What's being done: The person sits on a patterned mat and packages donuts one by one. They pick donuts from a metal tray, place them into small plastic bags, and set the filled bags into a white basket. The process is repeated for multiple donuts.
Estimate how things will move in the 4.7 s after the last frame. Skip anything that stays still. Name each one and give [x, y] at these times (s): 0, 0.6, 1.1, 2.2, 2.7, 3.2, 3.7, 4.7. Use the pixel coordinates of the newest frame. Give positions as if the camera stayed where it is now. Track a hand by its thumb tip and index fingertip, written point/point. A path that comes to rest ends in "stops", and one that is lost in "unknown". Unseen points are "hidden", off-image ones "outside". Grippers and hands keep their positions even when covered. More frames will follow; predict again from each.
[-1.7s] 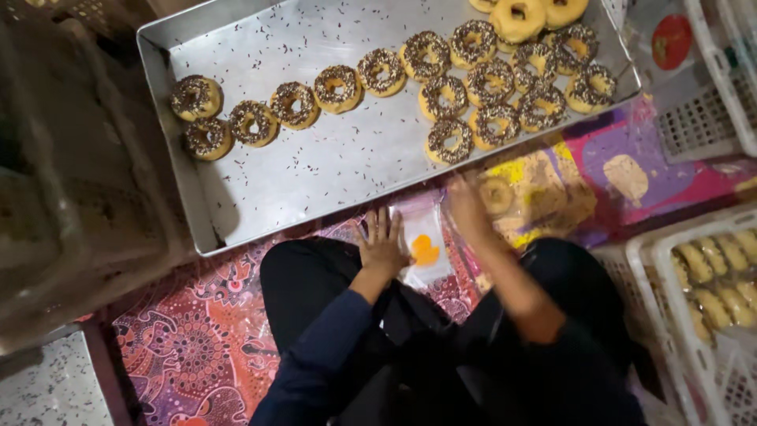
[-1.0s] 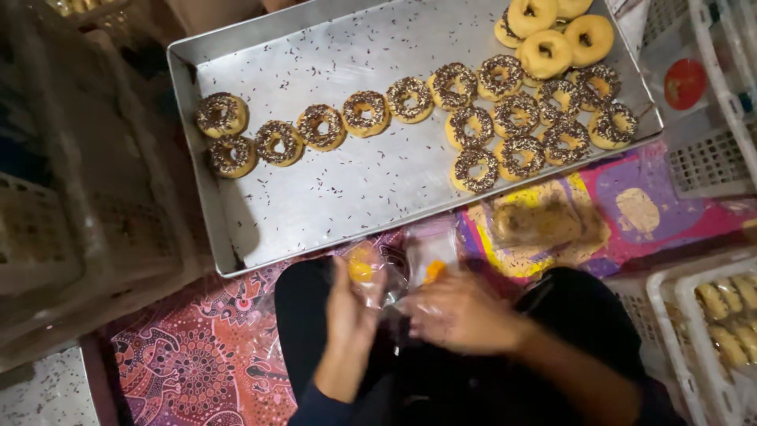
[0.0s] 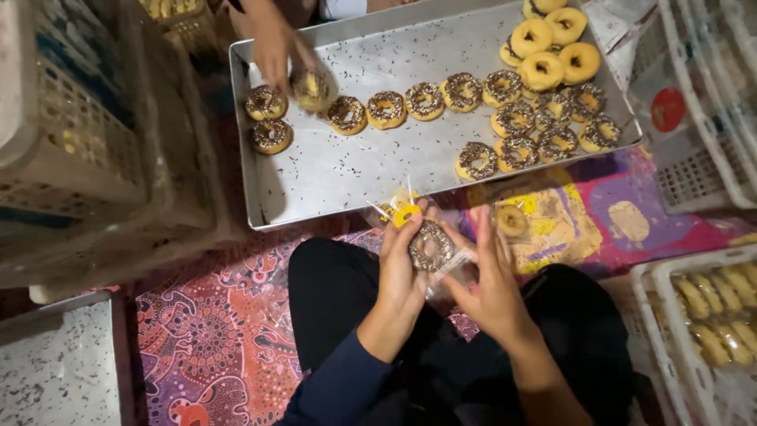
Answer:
chocolate sprinkle donut: [432, 247] [465, 312] [446, 358] [460, 257] [538, 274] outside hidden hidden
bagged donut: [511, 220] [511, 220] [511, 220] [511, 220] [540, 260] outside hidden hidden
clear plastic bag with yellow logo: [414, 225] [463, 309] [449, 358] [468, 255] [566, 266] outside hidden hidden
clear plastic bag with yellow logo: hidden hidden hidden hidden hidden hidden [451, 262] [386, 251]
left hand: [420, 221]/[422, 207] [451, 290]/[457, 286] [445, 355]/[465, 344] [441, 269]/[441, 258] [533, 291]/[535, 264] [545, 342]/[555, 323] [430, 269]/[420, 245] [369, 225]/[388, 223]
right hand: [430, 267]/[480, 201] [493, 295]/[484, 278] [534, 315]/[542, 287] [477, 259]/[481, 250] [565, 287]/[567, 248] outside [603, 313]/[616, 298] [514, 175]/[518, 170]

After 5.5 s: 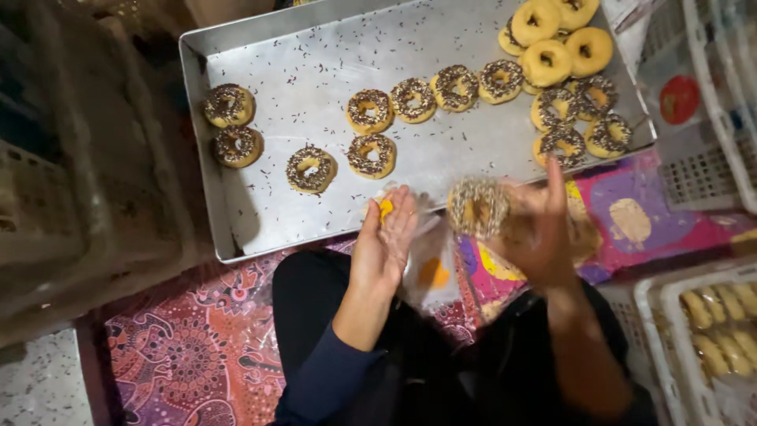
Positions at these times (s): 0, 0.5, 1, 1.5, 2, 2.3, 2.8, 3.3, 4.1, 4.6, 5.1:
chocolate sprinkle donut: [478, 207] [457, 261] [503, 364] [461, 411] [329, 307] [382, 310] [497, 231] stops
chocolate sprinkle donut: [558, 147] [558, 147] [558, 147] [558, 147] [558, 147] [558, 147] [558, 147] [558, 147] [501, 272] [450, 266] [475, 353]
clear plastic bag with yellow logo: [395, 221] [455, 263] [504, 361] [463, 416] [330, 311] [382, 311] [497, 231] stops
clear plastic bag with yellow logo: hidden hidden hidden hidden [431, 265] [431, 265] [429, 269] [419, 257] [418, 249] [459, 280] [483, 352]
left hand: [371, 202]/[397, 191] [472, 263]/[470, 246] [500, 343]/[516, 338] outside/[487, 416] [312, 341]/[310, 336] [362, 348]/[362, 329] [421, 285]/[407, 235] [399, 251]/[392, 238] [380, 231]/[407, 219] [478, 290]/[487, 268] [471, 327]/[482, 317]
right hand: [479, 239]/[547, 153] [483, 327]/[549, 280] [544, 364]/[532, 344] outside/[459, 386] [360, 311]/[361, 309] [395, 310]/[400, 289] [429, 247]/[429, 231] [439, 267]/[423, 249] [507, 307]/[586, 222] [486, 336]/[573, 291] [534, 337]/[524, 322]

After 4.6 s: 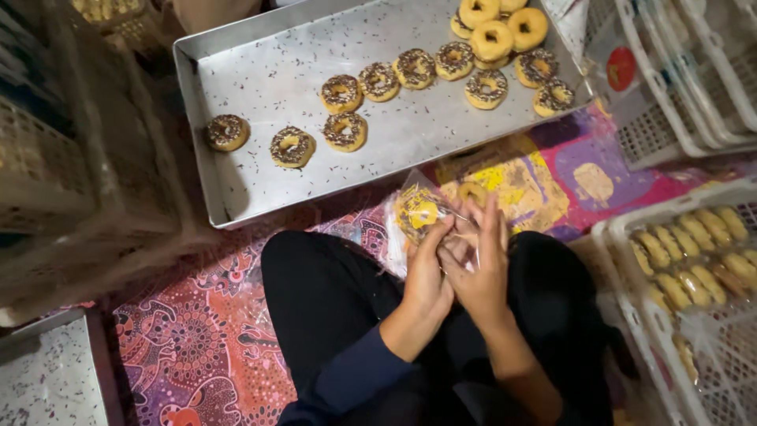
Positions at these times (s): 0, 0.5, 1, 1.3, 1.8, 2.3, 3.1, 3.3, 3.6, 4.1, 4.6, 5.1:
chocolate sprinkle donut: [419, 212] [446, 292] [434, 353] [408, 333] [329, 309] [477, 204] stops
chocolate sprinkle donut: [344, 130] [344, 130] [344, 130] [344, 130] [344, 130] [344, 130] [344, 130] [344, 130] [357, 161] [418, 235] [440, 291] [426, 336]
clear plastic bag with yellow logo: [420, 212] [446, 279] [439, 351] [408, 328] [327, 309] [477, 204] stops
clear plastic bag with yellow logo: hidden hidden hidden hidden [418, 243] [418, 243] [345, 243] [280, 219] [302, 202] [396, 218] [440, 280] [433, 338]
left hand: [437, 219]/[446, 203] [435, 257]/[446, 250] [436, 334]/[448, 330] [385, 289]/[402, 275] [312, 326]/[308, 316] [403, 250]/[393, 216] [317, 234]/[338, 231] [249, 212]/[271, 196] [268, 195]/[291, 178] [398, 218]/[395, 200] [426, 258]/[434, 249] [423, 335]/[434, 333]
right hand: [443, 255]/[506, 198] [482, 250]/[473, 238] [494, 305]/[501, 255] [399, 316]/[398, 309] [341, 302]/[346, 299] [475, 195]/[485, 188] [364, 276]/[355, 255] [341, 171]/[359, 113] [345, 180]/[378, 100] [419, 243]/[457, 183] [455, 251]/[456, 242] [509, 287]/[518, 248]

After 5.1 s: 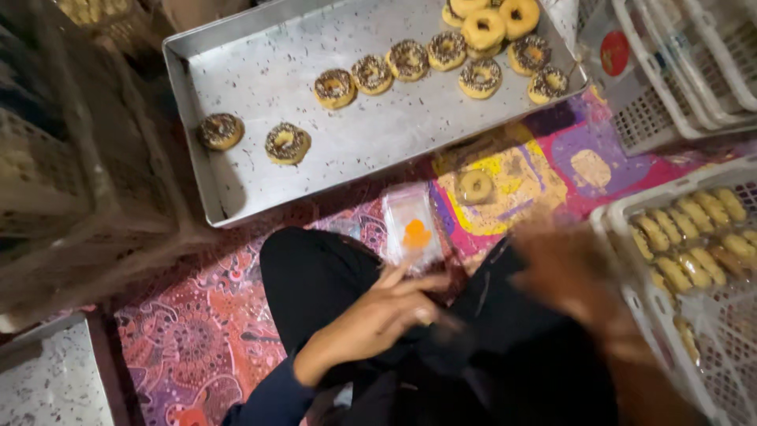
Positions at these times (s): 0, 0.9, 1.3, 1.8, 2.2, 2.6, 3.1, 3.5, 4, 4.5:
chocolate sprinkle donut: hidden hidden [473, 188] [688, 324] hidden hidden hidden hidden hidden hidden
chocolate sprinkle donut: [474, 186] [474, 186] [474, 185] [704, 313] hidden hidden hidden hidden hidden hidden
chocolate sprinkle donut: [423, 317] [363, 269] [476, 182] [724, 299] [744, 317] hidden hidden hidden hidden hidden
chocolate sprinkle donut: [480, 78] [480, 78] [480, 78] [480, 78] [480, 78] [480, 78] [480, 78] [480, 78] [463, 189] [430, 205]
clear plastic bag with yellow logo: hidden hidden [473, 188] [688, 324] hidden hidden hidden hidden hidden hidden
clear plastic bag with yellow logo: [474, 186] [474, 186] [474, 185] [704, 313] hidden hidden hidden hidden hidden hidden
clear plastic bag with yellow logo: [431, 318] [365, 265] [480, 177] [728, 297] [745, 317] hidden hidden hidden hidden hidden
clear plastic bag with yellow logo: hidden hidden hidden hidden [417, 232] [417, 232] [417, 243] [357, 233] [385, 190] [424, 201]
left hand: [419, 315]/[431, 313] [349, 286]/[350, 280] [466, 190]/[465, 182] [415, 243]/[415, 232] [322, 253]/[308, 224] [407, 233]/[385, 203] [400, 233]/[385, 195] [319, 185]/[342, 181] [341, 160]/[365, 149] [433, 192]/[433, 184]
right hand: [505, 265]/[514, 225] [381, 264]/[383, 252] [480, 177]/[478, 175] [690, 327]/outside [735, 322]/outside [507, 221]/[510, 199] [404, 211]/[403, 210] [460, 171]/[444, 149] [466, 197]/[503, 108] [455, 227]/[505, 172]

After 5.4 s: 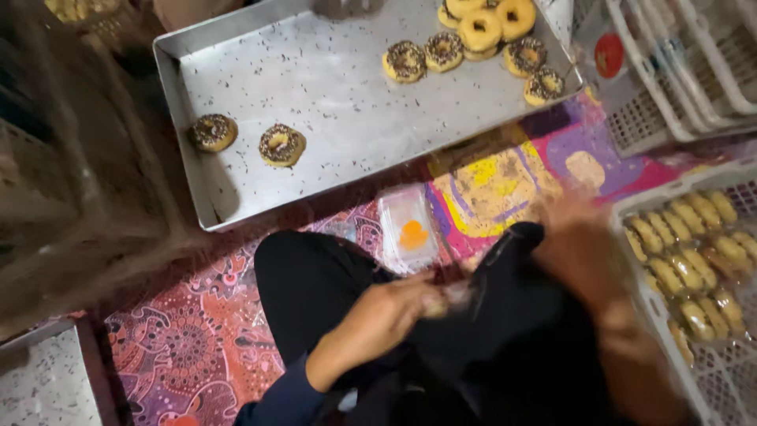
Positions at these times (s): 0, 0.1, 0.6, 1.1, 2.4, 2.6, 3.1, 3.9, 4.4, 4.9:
chocolate sprinkle donut: [435, 305] [413, 296] [326, 261] [431, 189] [456, 183] stops
chocolate sprinkle donut: [479, 30] [479, 30] [479, 30] [479, 30] [467, 25] [475, 118] [431, 231] [452, 314] [415, 313] [317, 299]
clear plastic bag with yellow logo: [441, 298] [419, 291] [327, 262] [431, 190] [456, 183] stops
clear plastic bag with yellow logo: hidden hidden [398, 213] [398, 213] [354, 205] [363, 181] [406, 193] [453, 307] [414, 309] [317, 297]
left hand: [429, 306]/[445, 295] [436, 322]/[444, 318] [308, 284]/[308, 279] [372, 250]/[366, 230] [327, 185]/[347, 180] [334, 157]/[356, 151] [417, 195]/[416, 181] [447, 295]/[445, 294] [368, 288]/[409, 263] [301, 318]/[299, 309]
right hand: [514, 228]/[529, 194] [462, 313]/[455, 257] [352, 256]/[347, 256] [438, 197]/[445, 181] [454, 35]/[463, 18] [484, 107]/[473, 94] [450, 234]/[444, 205] [493, 249]/[496, 244] [411, 319]/[405, 298] [332, 292]/[340, 296]

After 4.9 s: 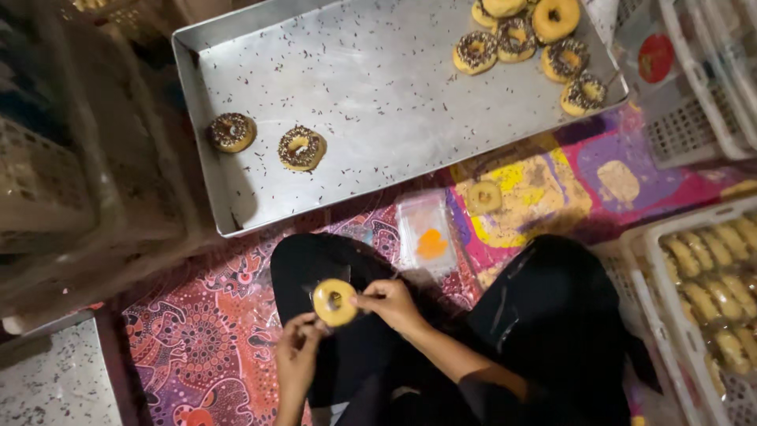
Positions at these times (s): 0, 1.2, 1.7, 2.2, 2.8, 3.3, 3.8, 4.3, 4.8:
chocolate sprinkle donut: [335, 302] [486, 179] [486, 179] [486, 179] [486, 179] [486, 179] [486, 179] [486, 179] hidden
chocolate sprinkle donut: [475, 52] [475, 52] [454, 24] [439, 201] [447, 226] [474, 337] [451, 339] [336, 280] [489, 170]
clear plastic bag with yellow logo: [335, 302] [486, 179] [486, 179] [486, 179] [486, 179] [486, 179] [486, 179] [486, 179] hidden
clear plastic bag with yellow logo: [427, 235] [409, 202] [373, 188] [403, 192] [444, 228] [475, 334] [445, 328] [336, 282] [489, 169]
left hand: [318, 322]/[316, 312] [389, 211]/[387, 203] [346, 175]/[381, 169] [370, 181]/[398, 171] [444, 222]/[459, 213] [470, 296]/[476, 290] [426, 309]/[451, 295] [319, 299]/[316, 292] [448, 192]/[449, 185]
right hand: [350, 296]/[358, 300] [413, 257]/[403, 219] [440, 40]/outside [449, 231]/[508, 161] [475, 259]/[536, 202] [485, 295]/[485, 281] [438, 339]/[435, 317] [361, 278]/[361, 279] [489, 166]/[490, 151]

